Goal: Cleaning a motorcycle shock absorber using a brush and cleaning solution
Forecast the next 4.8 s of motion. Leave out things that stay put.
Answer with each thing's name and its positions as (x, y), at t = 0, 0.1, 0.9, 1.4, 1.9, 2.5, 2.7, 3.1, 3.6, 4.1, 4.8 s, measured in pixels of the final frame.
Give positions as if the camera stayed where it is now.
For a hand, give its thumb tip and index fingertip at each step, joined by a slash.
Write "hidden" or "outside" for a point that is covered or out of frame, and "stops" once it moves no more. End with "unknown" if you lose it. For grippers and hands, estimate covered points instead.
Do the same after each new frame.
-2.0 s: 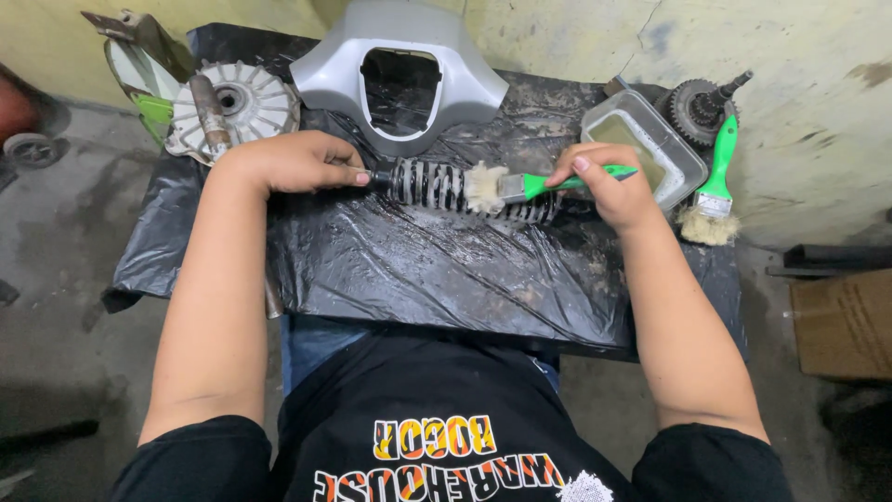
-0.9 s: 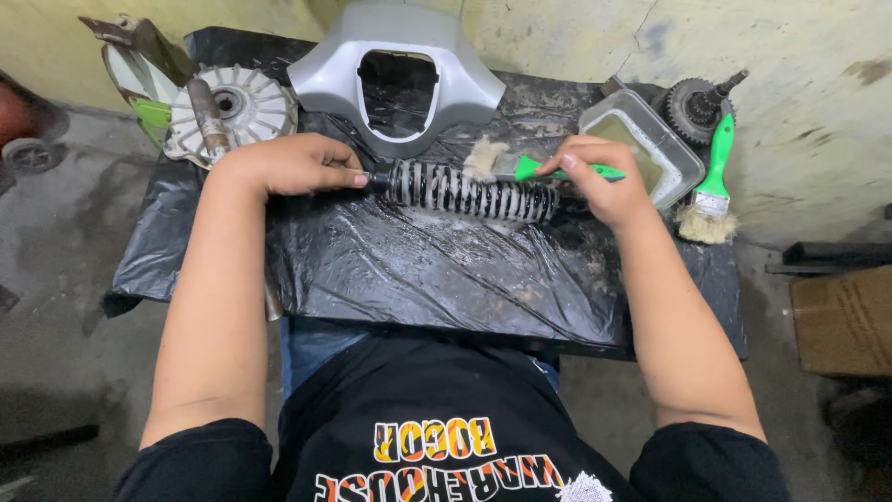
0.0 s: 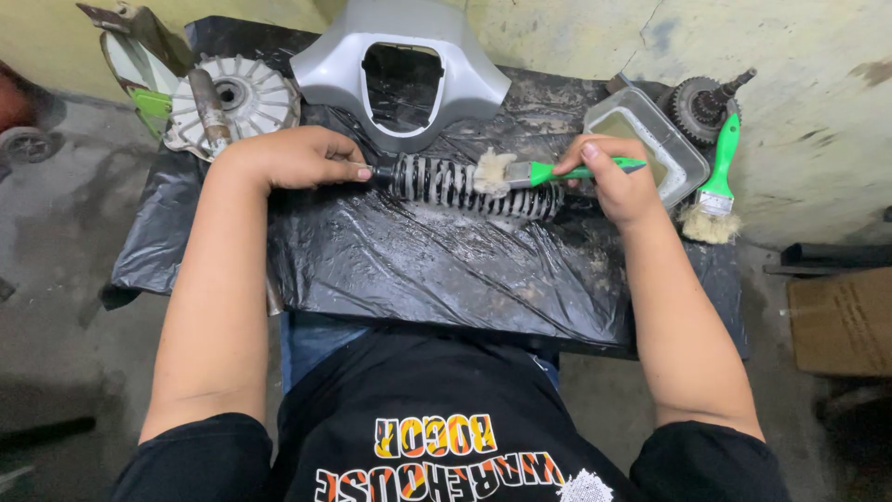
green-handled paintbrush: (549, 172) (543, 161) (572, 173) (592, 154) (585, 160) (576, 172) (580, 150) (576, 168) (570, 156) (575, 163) (572, 151)
right hand: (585, 147)/(559, 173) (572, 145)/(552, 166) (624, 110)/(582, 149) (661, 103)/(614, 144) (672, 112)/(607, 146) (658, 121)/(592, 156) (658, 110)/(597, 143) (660, 114)/(590, 156) (632, 113)/(582, 144) (638, 112)/(584, 150) (624, 112)/(584, 138)

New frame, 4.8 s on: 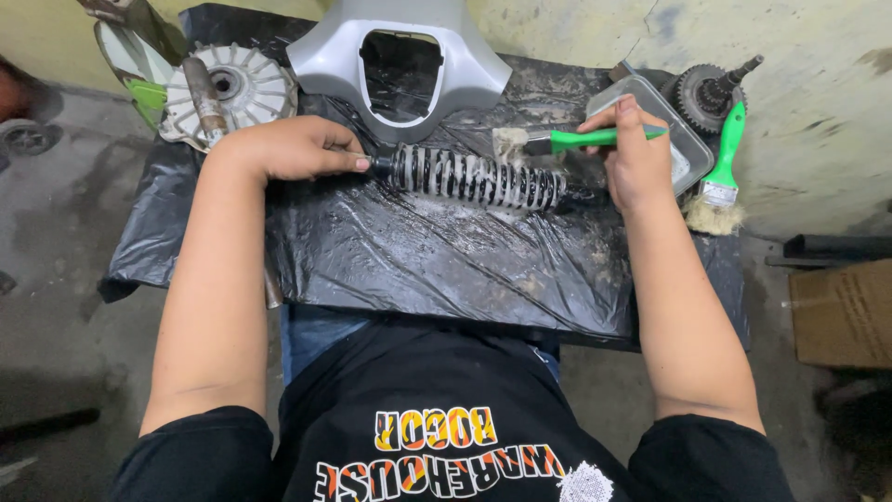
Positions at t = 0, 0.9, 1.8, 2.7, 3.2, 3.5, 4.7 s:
green-handled paintbrush: (573, 139) (588, 153) (602, 142) (604, 151) (587, 165) (576, 169) (584, 165)
right hand: (626, 98)/(585, 126) (648, 89)/(605, 138) (688, 89)/(630, 130) (637, 131)/(625, 130) (572, 141)/(582, 164) (569, 146)/(583, 174) (573, 133)/(564, 167)

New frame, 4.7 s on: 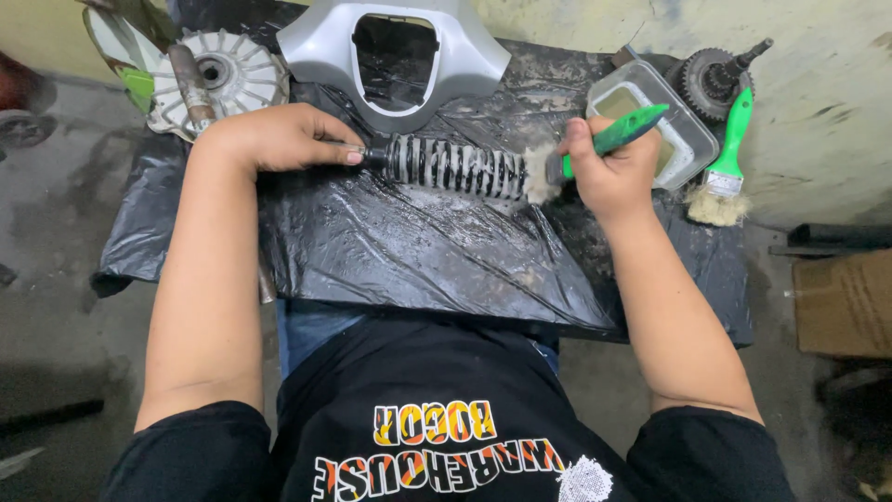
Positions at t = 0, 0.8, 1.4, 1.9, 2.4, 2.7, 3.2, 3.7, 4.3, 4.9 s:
green-handled paintbrush: (585, 155) (583, 158) (591, 151) (587, 158) (581, 153) (580, 157) (573, 161) (579, 150) (564, 167) (560, 164)
left hand: (354, 159)/(363, 152) (355, 160)/(363, 153) (377, 172)/(392, 131) (385, 180)/(400, 141) (386, 180)/(398, 144) (387, 182)/(397, 146) (389, 177)/(391, 142) stops
right hand: (575, 122)/(565, 158) (571, 130)/(562, 155) (585, 119)/(566, 146) (586, 126)/(566, 151) (582, 118)/(560, 147) (574, 119)/(556, 158) (567, 126)/(553, 165) (581, 108)/(557, 142) (550, 132)/(541, 171) (546, 133)/(541, 170)

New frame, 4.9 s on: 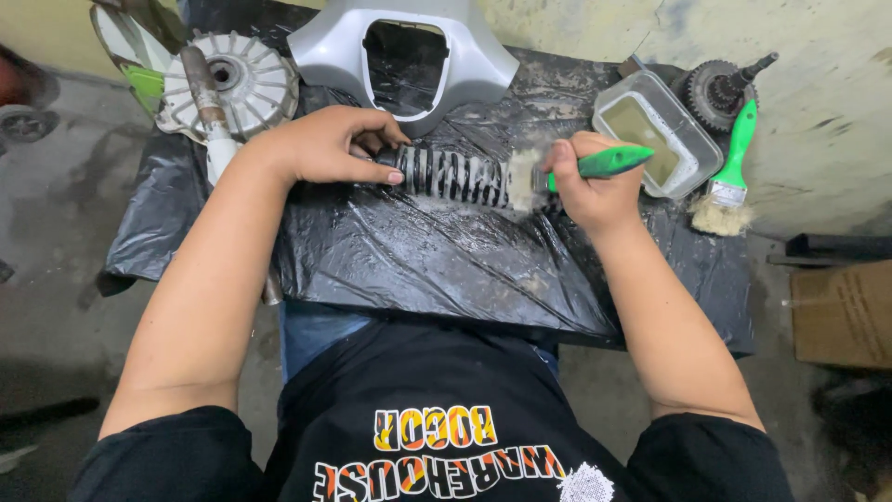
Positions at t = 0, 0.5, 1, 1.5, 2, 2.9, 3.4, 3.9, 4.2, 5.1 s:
green-handled paintbrush: (569, 173) (557, 165) (571, 172) (566, 177) (553, 171) (575, 166) (548, 175) (569, 168) (548, 172) (559, 171)
right hand: (555, 142)/(549, 178) (539, 159)/(538, 155) (559, 140)/(561, 180) (552, 147)/(550, 187) (533, 165)/(532, 171) (563, 134)/(550, 163) (537, 157)/(532, 174) (563, 133)/(572, 173) (536, 150)/(532, 169) (541, 139)/(534, 172)

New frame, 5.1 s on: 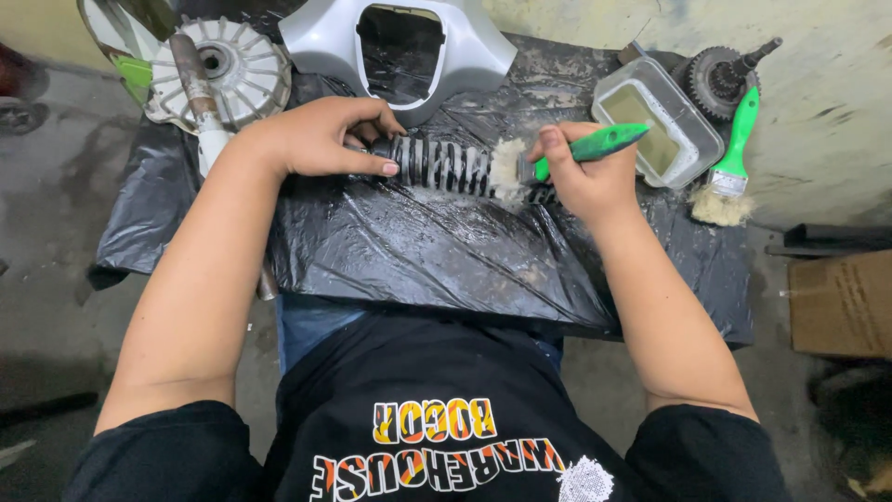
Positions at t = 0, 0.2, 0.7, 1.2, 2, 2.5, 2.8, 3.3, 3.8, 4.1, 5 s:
green-handled paintbrush: (557, 159) (544, 146) (556, 161) (544, 156) (559, 171) (554, 169) (544, 171) (548, 163) (539, 168) (539, 164) (538, 156)
right hand: (539, 126)/(532, 160) (520, 135)/(520, 141) (542, 132)/(530, 166) (522, 141)/(521, 149) (554, 144)/(534, 175) (545, 141)/(528, 172) (533, 147)/(523, 178) (539, 138)/(523, 166) (529, 141)/(519, 169) (528, 144)/(528, 164) (521, 149)/(523, 154)

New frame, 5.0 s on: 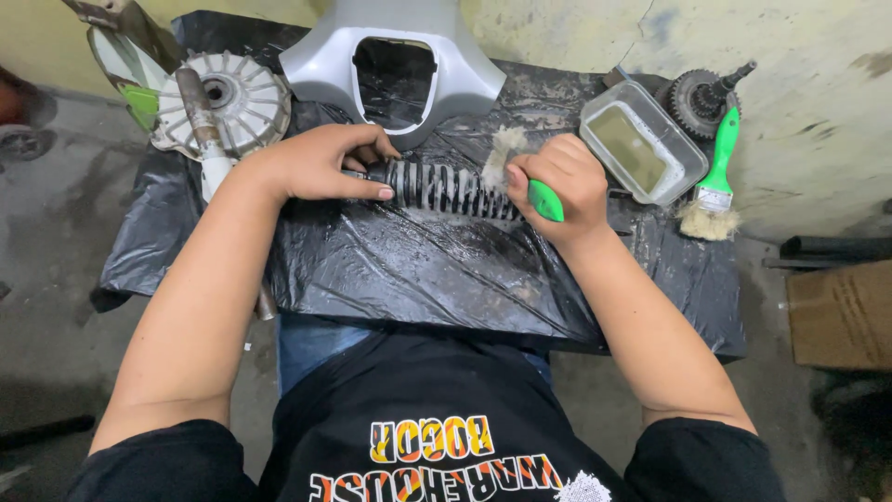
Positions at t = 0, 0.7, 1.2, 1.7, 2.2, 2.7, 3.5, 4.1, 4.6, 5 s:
green-handled paintbrush: (525, 177) (543, 172) (539, 181) (532, 183) (518, 193) (526, 181) (537, 170) (533, 177) (533, 169) (535, 157)
right hand: (509, 171)/(512, 176) (541, 137)/(519, 173) (528, 148)/(514, 184) (523, 157)/(516, 184) (503, 179)/(521, 204) (515, 152)/(508, 183) (544, 129)/(513, 167) (529, 146)/(508, 177) (535, 142)/(516, 169) (541, 128)/(514, 153)

